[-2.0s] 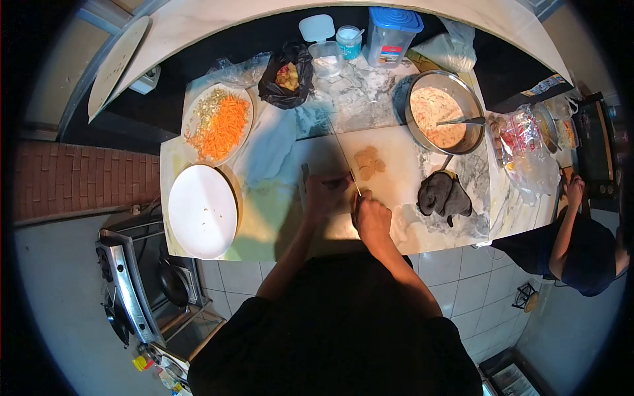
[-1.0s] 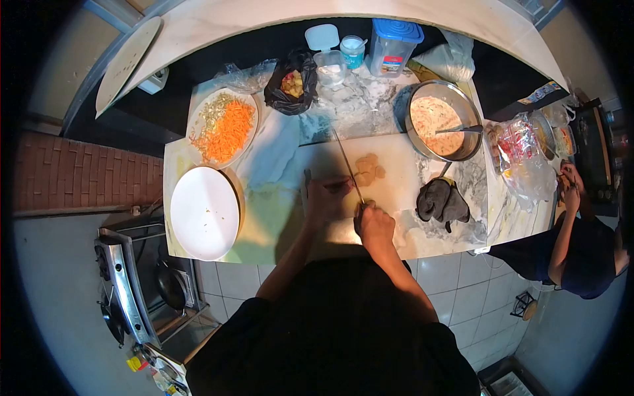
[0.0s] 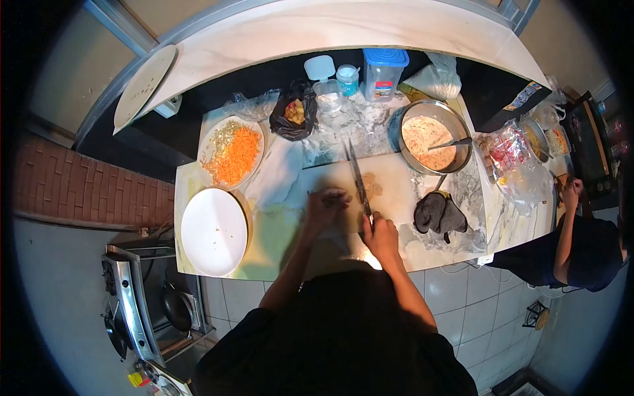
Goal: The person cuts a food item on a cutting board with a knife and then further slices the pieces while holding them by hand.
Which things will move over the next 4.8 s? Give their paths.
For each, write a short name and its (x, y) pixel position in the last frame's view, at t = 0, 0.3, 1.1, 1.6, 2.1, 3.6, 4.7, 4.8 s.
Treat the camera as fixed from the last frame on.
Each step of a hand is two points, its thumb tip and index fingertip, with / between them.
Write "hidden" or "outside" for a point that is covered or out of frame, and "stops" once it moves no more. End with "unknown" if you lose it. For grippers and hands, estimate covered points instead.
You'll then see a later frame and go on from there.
long kitchen knife: (361, 188) (380, 183) (352, 196) (360, 180) (350, 207) (340, 190) stops
small brown meatball piece: (346, 197) (348, 193) (325, 181) (335, 185) (342, 195) (333, 188) stops
left hand: (346, 195)/(346, 192) (351, 190)/(352, 189) (316, 178)/(322, 170) (336, 180)/(338, 177) (338, 198)/(338, 190) (329, 188)/(330, 179) (326, 195)/(330, 186) (329, 197)/(332, 189)
right hand: (365, 215)/(372, 219) (379, 211)/(384, 220) (359, 223)/(365, 228) (364, 213)/(369, 220) (356, 229)/(362, 230) (340, 218)/(347, 224) stops

